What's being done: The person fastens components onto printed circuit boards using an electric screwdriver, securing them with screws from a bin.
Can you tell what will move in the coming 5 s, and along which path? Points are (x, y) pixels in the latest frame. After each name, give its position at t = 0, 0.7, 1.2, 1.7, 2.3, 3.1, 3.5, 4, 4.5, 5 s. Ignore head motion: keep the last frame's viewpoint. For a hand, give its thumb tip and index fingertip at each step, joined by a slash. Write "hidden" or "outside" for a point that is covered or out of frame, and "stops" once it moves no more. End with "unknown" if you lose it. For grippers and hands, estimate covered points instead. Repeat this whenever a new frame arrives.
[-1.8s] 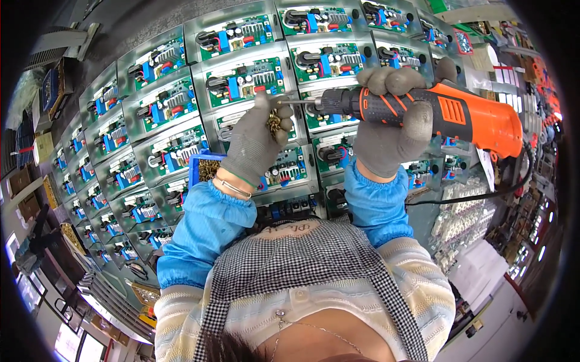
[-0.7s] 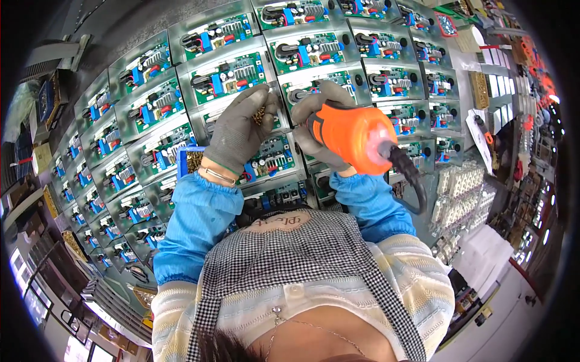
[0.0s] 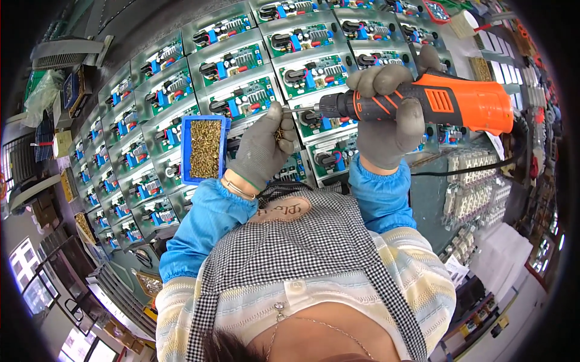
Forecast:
orange and black electric screwdriver: (420, 103) (401, 99) (355, 87) (296, 70) (402, 87) (406, 108) (380, 124) (322, 123) (423, 136) (421, 136)
handful of brass screws: (279, 134) (285, 138) (278, 142) (279, 143) (282, 142) (286, 145) (279, 146) (279, 148) (288, 154) (291, 158)
left hand: (272, 104)/(286, 114) (276, 120)/(288, 121) (275, 125)/(283, 123) (277, 128)/(284, 121) (274, 117)/(287, 122) (284, 122)/(296, 129) (274, 130)/(284, 125) (277, 131)/(286, 125) (284, 127)/(295, 136) (289, 129)/(299, 141)
right hand: (413, 110)/(425, 46) (370, 90)/(366, 85) (310, 90)/(319, 85) (275, 102)/(275, 86) (373, 92)/(385, 45) (396, 101)/(380, 96) (343, 126)/(371, 92) (288, 148)/(297, 104) (411, 140)/(422, 85) (414, 132)/(420, 104)

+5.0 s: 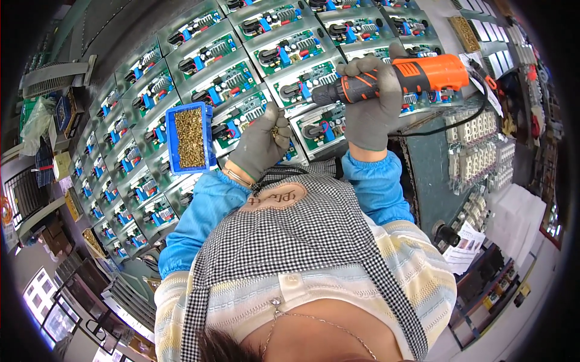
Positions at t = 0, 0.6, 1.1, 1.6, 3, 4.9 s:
orange and black electric screwdriver: (397, 78) (397, 89) (371, 100) (346, 111) (372, 89) (291, 104)
handful of brass screws: (275, 132) (276, 132) (270, 140) (270, 141) (272, 149) (284, 149)
left hand: (268, 104)/(280, 115) (269, 105)/(283, 114) (265, 127)/(279, 122) (269, 124)/(281, 120) (269, 138)/(277, 127) (291, 147)/(290, 139)
right hand: (387, 72)/(389, 48) (383, 81)/(375, 70) (327, 102)/(355, 70) (300, 125)/(318, 81) (335, 102)/(349, 60) (275, 137)/(270, 93)

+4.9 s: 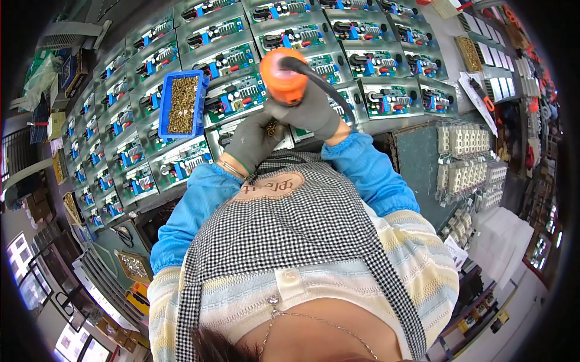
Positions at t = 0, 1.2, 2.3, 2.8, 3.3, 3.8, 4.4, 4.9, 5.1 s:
orange and black electric screwdriver: (285, 80) (383, 77) (325, 167) (327, 138) (409, 94) (372, 78) (341, 121) (351, 140) (346, 141)
handful of brass screws: (272, 129) (274, 131) (271, 135) (283, 132) (275, 135) (265, 147) hidden hidden hidden
left hand: (279, 128)/(280, 120) (268, 107)/(282, 112) (271, 118)/(281, 113) (289, 117)/(299, 111) (268, 115)/(280, 111) (252, 121)/(270, 127) (232, 141)/(233, 139) stops
right hand: (264, 108)/(266, 67) (360, 75)/(376, 45) (290, 168)/(294, 123) (293, 148)/(302, 107) (383, 100)/(401, 44) (356, 78)/(364, 42) (299, 129)/(328, 86) (307, 139)/(349, 97) (303, 140)/(344, 101)

